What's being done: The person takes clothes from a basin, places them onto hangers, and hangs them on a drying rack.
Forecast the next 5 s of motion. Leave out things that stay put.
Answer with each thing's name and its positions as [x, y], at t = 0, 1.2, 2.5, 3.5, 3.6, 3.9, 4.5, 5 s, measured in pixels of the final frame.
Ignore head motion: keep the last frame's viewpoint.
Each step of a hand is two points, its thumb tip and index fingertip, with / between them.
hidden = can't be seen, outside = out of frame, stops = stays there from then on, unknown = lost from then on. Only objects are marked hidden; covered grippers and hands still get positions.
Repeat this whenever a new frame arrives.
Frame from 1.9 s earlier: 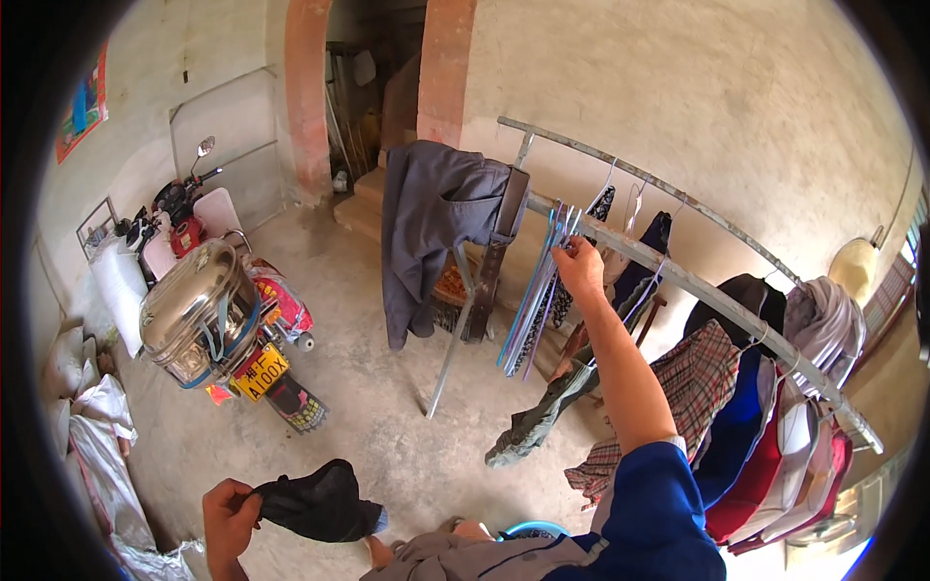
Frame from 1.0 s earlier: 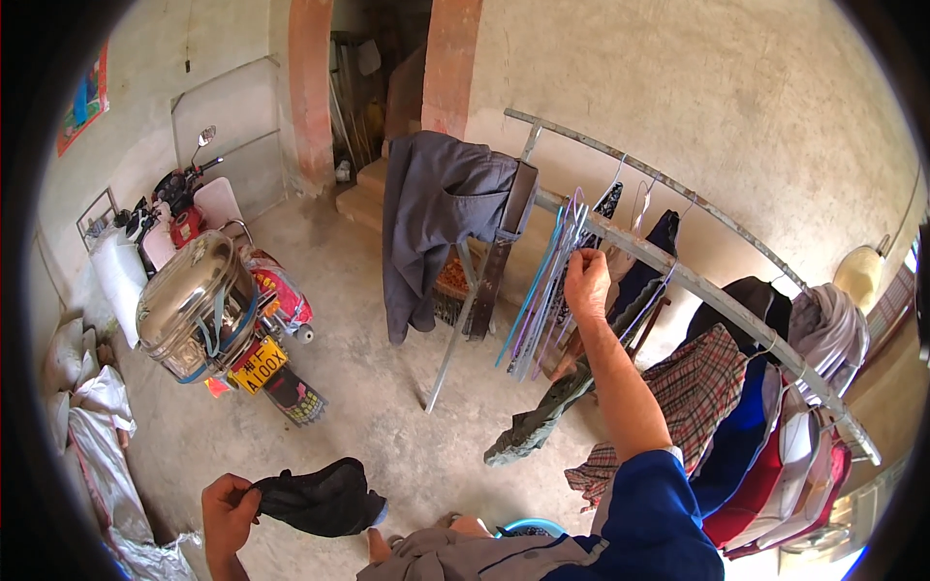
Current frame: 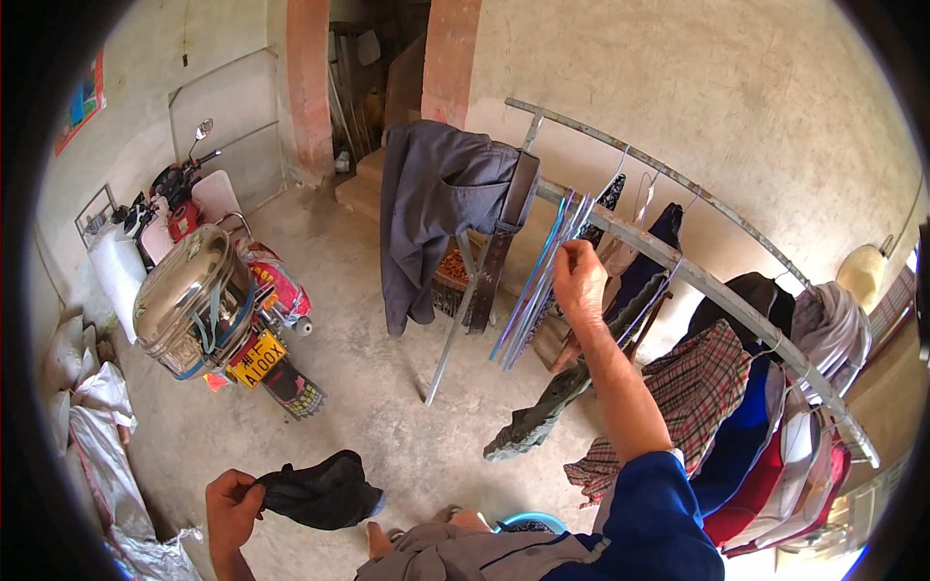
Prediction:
dark blue patterned shorts: [323, 491] [317, 493] [354, 486] [440, 580] outside outside outside [460, 577]
bright blue hanger: [527, 283] [515, 284] [517, 548] [573, 561] [573, 555] [505, 548] [492, 566] [489, 564]
left hand: [258, 489]/[256, 490] [257, 491]/[255, 493] [306, 472]/[301, 470] [396, 561]/[391, 559] [398, 566]/[393, 564] outside [402, 566]/[400, 562] [392, 560]/[389, 559]
right hand: [560, 253]/[567, 250] [529, 261]/[542, 266] [524, 576]/[522, 567] [603, 562]/[592, 558] [600, 561]/[589, 556] [556, 560]/[547, 556] [562, 577]/[567, 572] [543, 578]/[552, 575]

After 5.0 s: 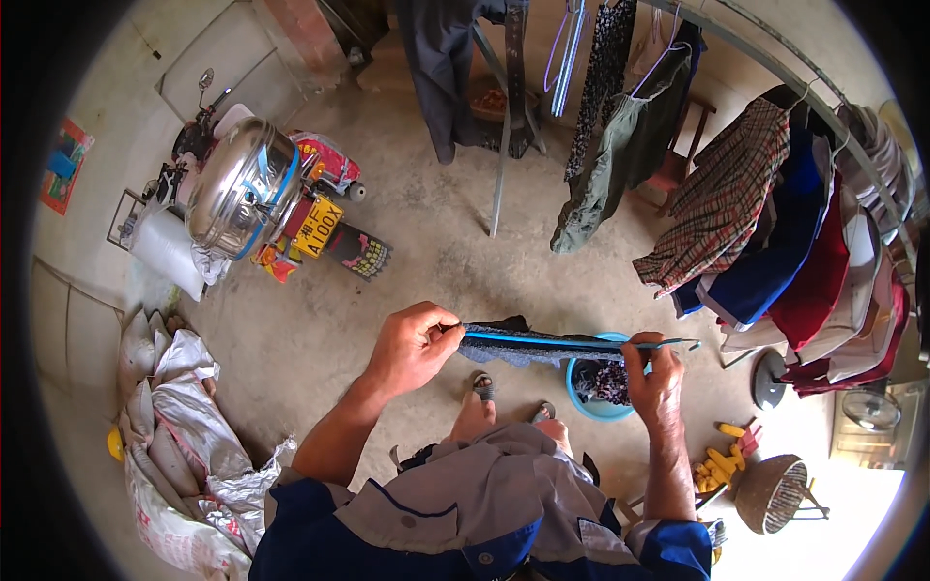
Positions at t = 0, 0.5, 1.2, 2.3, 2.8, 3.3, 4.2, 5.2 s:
dark blue patterned shorts: [535, 346] [534, 347] [512, 359] [519, 331] [524, 315] [554, 316] [650, 232] [648, 201]
bright blue hanger: [567, 343] [551, 347] [527, 338] [560, 309] [586, 265] [605, 262] [702, 155] [710, 102]
left hand: [460, 331]/[455, 330] [458, 355]/[454, 351] [425, 355]/[425, 348] [469, 344]/[464, 333] [463, 311]/[458, 292] [512, 388]/[522, 346] [474, 395]/[475, 383] [467, 405]/[465, 395]
right hand: [625, 350]/[634, 346] [580, 351]/[594, 347] [674, 339]/[672, 312] [554, 329]/[555, 309] [569, 249]/[555, 264] [620, 260]/[619, 245] [711, 145]/[714, 136] [724, 99]/[734, 95]

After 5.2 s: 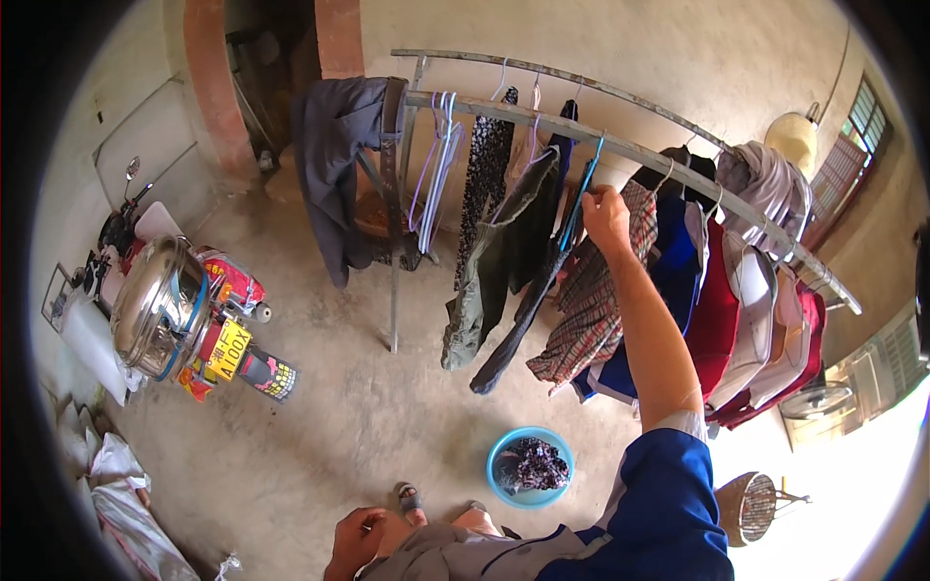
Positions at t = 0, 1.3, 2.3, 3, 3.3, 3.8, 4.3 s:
dark blue patterned shorts: [530, 302] [561, 304] stops
black floral shorts: [535, 465] [535, 465] [535, 465] [549, 461] [561, 462] [512, 503] [510, 511]
left hand: [384, 522]/[381, 513] [455, 496]/[453, 490] [423, 549]/[419, 518] [427, 539]/[429, 508] [442, 512]/[435, 494] [485, 510]/[481, 514] [509, 508]/[510, 519]
right hand: [586, 197]/[598, 189] [512, 567]/[507, 568] [523, 510]/[529, 499] [536, 472]/[536, 476] [543, 483]/[547, 485] [508, 543]/[509, 543] [571, 519]/[587, 501]

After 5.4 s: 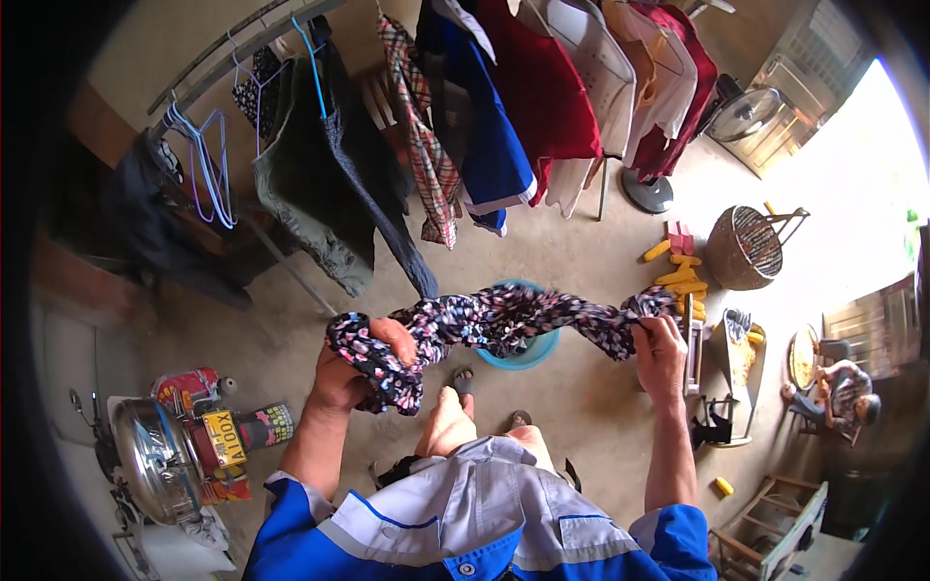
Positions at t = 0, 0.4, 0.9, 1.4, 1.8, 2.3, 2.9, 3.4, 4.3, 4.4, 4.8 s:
black floral shorts: [487, 317] [524, 383] [544, 382] [566, 361] [586, 357] [571, 359] [538, 350] [557, 335] stops
left hand: [363, 361]/[397, 349] [507, 330]/[515, 298] [505, 352]/[510, 323] [468, 358]/[492, 316] [491, 369]/[502, 333] [449, 320]/[456, 309] [467, 268]/[483, 260] [430, 277]/[445, 262] [468, 297]/[469, 277] [454, 284]/[451, 262] [477, 265]/[494, 263]
right hand: [648, 329]/[649, 325] [579, 416]/[602, 369] [618, 380]/[616, 368] [677, 302]/[679, 285] [673, 294]/[669, 277] [661, 329]/[660, 318] [628, 352]/[624, 326] [684, 301]/[686, 295] [688, 303]/[685, 300] [688, 304]/[685, 297] [645, 328]/[643, 319]

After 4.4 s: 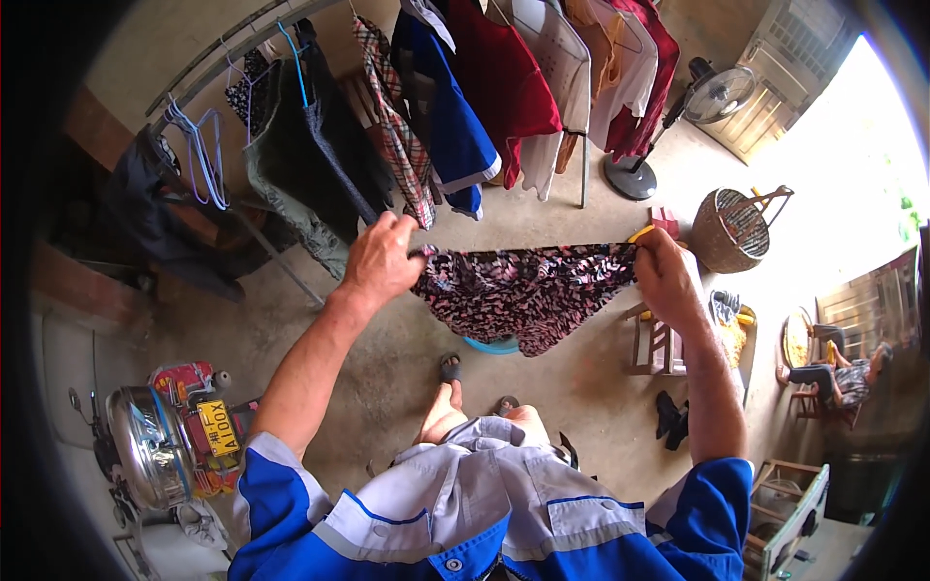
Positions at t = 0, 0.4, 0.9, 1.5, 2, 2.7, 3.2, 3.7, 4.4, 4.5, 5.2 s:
black floral shorts: [523, 293] [517, 291] [538, 292] [522, 275] [499, 276] [508, 285] [524, 280] [493, 287] [436, 287] [432, 280] [434, 329]
left hand: [417, 248]/[412, 228] [438, 232]/[455, 230] [403, 239]/[419, 217] [429, 251]/[441, 245] [388, 220]/[388, 201] [398, 203]/[408, 190] [383, 218]/[388, 199] [383, 218]/[389, 213] [328, 202]/[336, 186] [328, 195]/[337, 177] [421, 268]/[424, 232]
right hand: [642, 254]/[640, 248] [594, 273]/[594, 266] [657, 250]/[660, 248] [648, 220]/[643, 217] [612, 237]/[627, 235] [598, 275]/[594, 261] [650, 251]/[651, 246] [629, 285]/[625, 280] [488, 444]/[470, 423] [476, 446]/[458, 425] [494, 400]/[492, 363]

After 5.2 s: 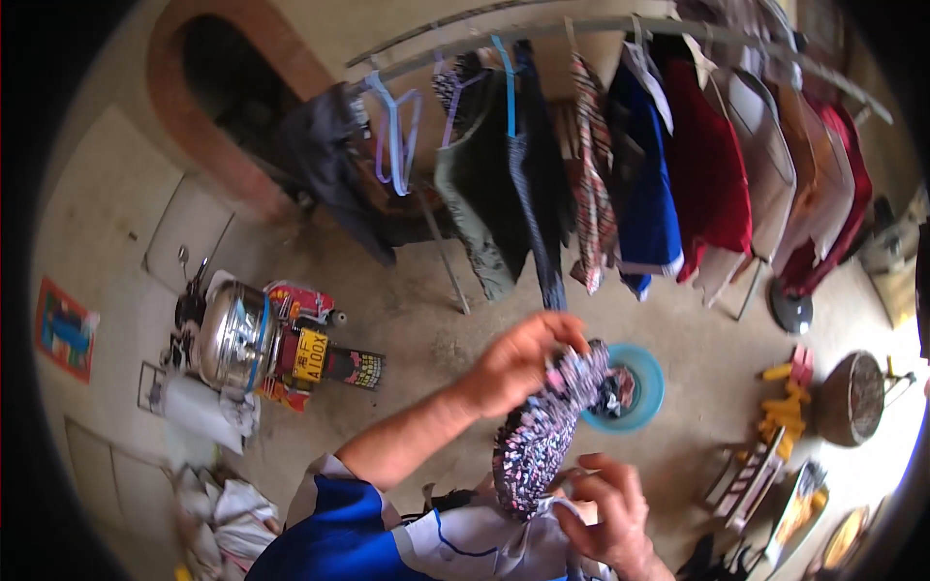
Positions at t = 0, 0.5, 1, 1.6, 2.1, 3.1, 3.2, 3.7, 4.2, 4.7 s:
black floral shorts: [543, 424] [504, 485] [475, 442] [440, 404] [379, 360] [324, 392] [321, 393] [323, 373] [336, 350] [329, 361]
olive green shorts: [477, 203] [477, 203] [477, 203] [477, 203] [477, 203] [477, 203] [477, 203] [472, 191] [465, 178] [460, 189]
left hand: [560, 366]/[580, 326] [552, 467]/[581, 410] [465, 428]/[471, 409] [423, 382]/[428, 375] [331, 323]/[330, 314] [292, 402]/[298, 396] [289, 404]/[293, 397] [288, 393]/[290, 386] [296, 379]/[297, 371] [298, 391]/[299, 383]
right hand: [559, 502]/[576, 477] [525, 483]/[532, 454] [479, 436]/[481, 419] [453, 404]/[459, 398] [481, 354]/[497, 352] [414, 320]/[418, 314] [413, 266]/[418, 257] [464, 134]/[481, 119] [451, 113]/[451, 97] [391, 139]/[400, 123]

